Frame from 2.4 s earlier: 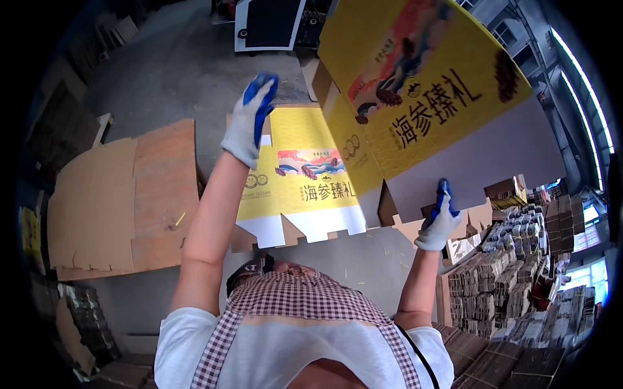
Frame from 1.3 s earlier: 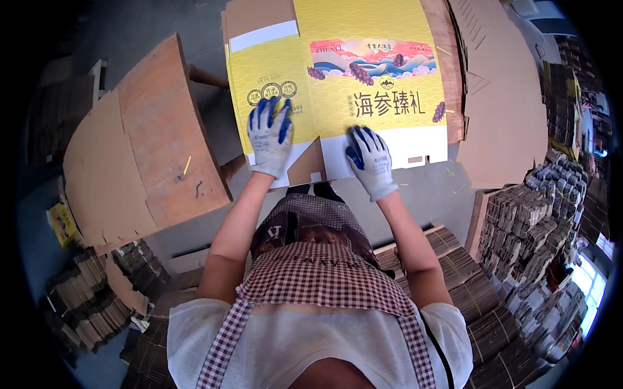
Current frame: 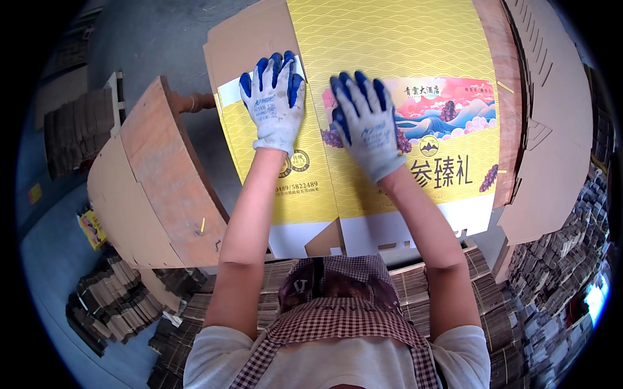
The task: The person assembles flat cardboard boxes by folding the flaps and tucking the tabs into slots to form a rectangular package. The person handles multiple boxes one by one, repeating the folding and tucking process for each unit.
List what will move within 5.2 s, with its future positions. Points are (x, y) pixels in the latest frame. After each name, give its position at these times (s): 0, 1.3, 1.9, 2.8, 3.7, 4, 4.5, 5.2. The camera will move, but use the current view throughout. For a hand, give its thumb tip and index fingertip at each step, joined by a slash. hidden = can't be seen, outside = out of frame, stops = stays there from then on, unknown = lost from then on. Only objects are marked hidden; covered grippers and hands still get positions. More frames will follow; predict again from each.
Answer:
yellow printed cardboard box: (365, 126) (376, 126) (345, 143) (351, 155) (358, 139) (349, 129) (346, 128) (341, 125)
left hand: (298, 82)/(289, 61) (253, 149)/(242, 142) (168, 175)/(189, 157) (174, 177)/(193, 149) (263, 115)/(243, 96) (292, 67)/(284, 61) (297, 80)/(284, 68) (298, 81)/(282, 68)
right hand: (336, 117)/(334, 83) (493, 122)/(498, 126) (562, 157)/(544, 168) (558, 138)/(538, 144) (402, 102)/(411, 72) (323, 77)/(318, 49) unknown

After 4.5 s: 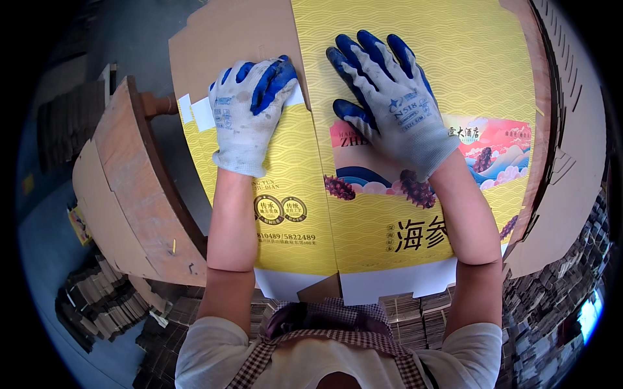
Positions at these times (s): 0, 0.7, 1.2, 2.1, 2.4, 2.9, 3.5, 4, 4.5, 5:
yellow printed cardboard box: (355, 156) (350, 155) (352, 172) (366, 184) (353, 175) (356, 181) (352, 157) stops
left hand: (292, 85)/(275, 68) (293, 88)/(272, 68) (272, 80)/(256, 53) (328, 269)/(322, 233) (328, 271)/(317, 233) (332, 277)/(312, 231) (296, 175)/(275, 146) (277, 152)/(255, 113) (277, 69)/(260, 57) (279, 56)/(255, 74)

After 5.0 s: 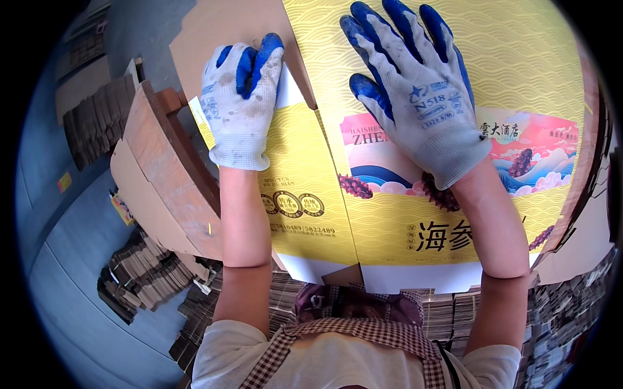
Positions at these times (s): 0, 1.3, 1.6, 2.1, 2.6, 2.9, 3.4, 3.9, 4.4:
yellow printed cardboard box: (365, 151) (367, 160) (368, 156) (386, 152) (424, 143) (413, 139) (401, 173) (414, 144) (392, 221)
left hand: (277, 48)/(258, 69) (308, 62)/(265, 51) (300, 53)/(271, 58) (309, 19)/(275, 16) (268, 175)/(248, 163) (286, 220)/(282, 217) (273, 233)/(276, 225) (287, 198)/(293, 195) (264, 260)/(268, 250)
right hand: (365, 80)/(360, 24) (373, 87)/(357, 48) (366, 143)/(329, 119) (365, 224)/(352, 197) (510, 244)/(540, 245) (512, 237)/(537, 234) (501, 244)/(534, 236) (363, 221)/(350, 193) (335, 301)/(335, 273)

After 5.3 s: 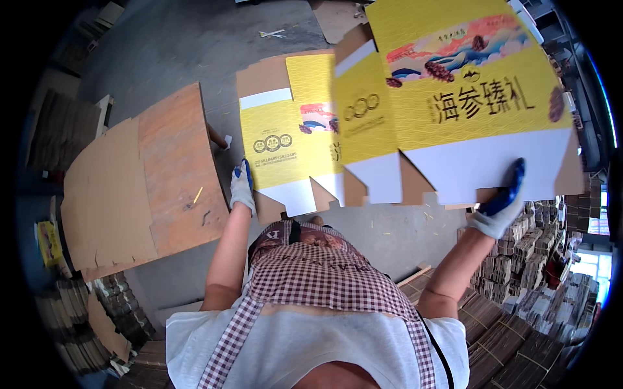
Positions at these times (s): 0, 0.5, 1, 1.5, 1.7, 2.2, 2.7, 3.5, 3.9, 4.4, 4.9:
yellow printed cardboard box: (443, 97) (327, 137) (326, 133) (328, 133) (322, 130) (332, 126) (331, 128) (292, 134) stops
brown-backed die-cut cardboard sheet with glue tab: (464, 121) (464, 121) (464, 121) (462, 143) (453, 136) (461, 138) (470, 140) (405, 116) (401, 118) (393, 118) (393, 118)
brown-backed die-cut cardboard sheet: (105, 199) (105, 199) (105, 199) (105, 199) (105, 199) (105, 199) (105, 199) (109, 207) (120, 201) (212, 161) (246, 146)
left hand: (244, 161)/(244, 164) (255, 170)/(240, 166) (264, 167)/(246, 163) (255, 170)/(233, 172) (247, 171)/(224, 174) (269, 169)/(248, 167) (272, 179)/(253, 176) (155, 245)/(155, 265) (171, 253)/(172, 254) (298, 248)/(300, 237) (306, 156)/(305, 137)
right hand: (522, 174)/(518, 159) (377, 195)/(365, 200) (395, 172)/(415, 170) (451, 207)/(445, 217) (442, 205)/(437, 211) (447, 207)/(443, 211) (459, 225)/(453, 219) (464, 137)/(471, 130) (425, 139)/(432, 129) (292, 211)/(289, 202) (304, 229)/(297, 223)

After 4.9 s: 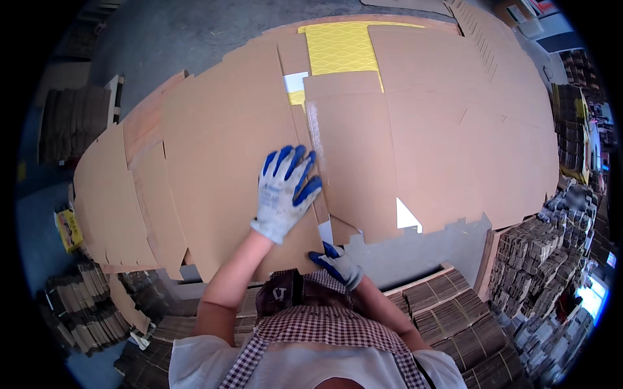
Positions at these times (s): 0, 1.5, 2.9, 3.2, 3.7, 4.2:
brown-backed die-cut cardboard sheet: (234, 165) (267, 104) (294, 120) (306, 153) (299, 172) (288, 169)
left hand: (314, 181)/(313, 155) (319, 160)/(316, 125) (319, 156)/(320, 124) (315, 148)/(317, 120) (314, 147)/(315, 117) unknown

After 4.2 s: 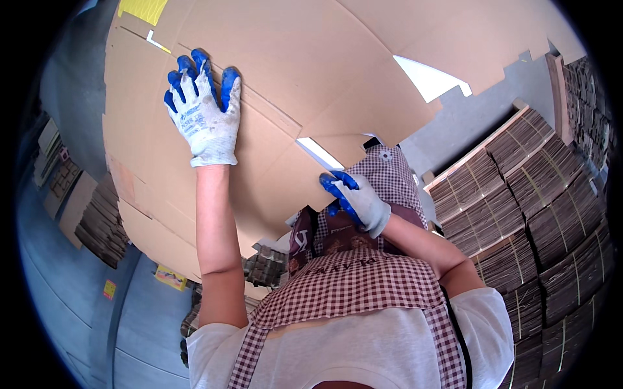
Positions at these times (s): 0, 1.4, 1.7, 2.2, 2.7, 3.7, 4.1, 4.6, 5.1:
brown-backed die-cut cardboard sheet with glue tab: (380, 44) outside outside hidden hidden outside outside outside outside
brown-backed die-cut cardboard sheet: (185, 156) (196, 146) (213, 125) (191, 166) (239, 86) (243, 101) (218, 127) (191, 140) (211, 116)
right hand: (327, 179)/(319, 180) (505, 58)/(503, 55) (509, 56)/(504, 52) (531, 61)/(524, 44) (549, 81)/(550, 56) unknown

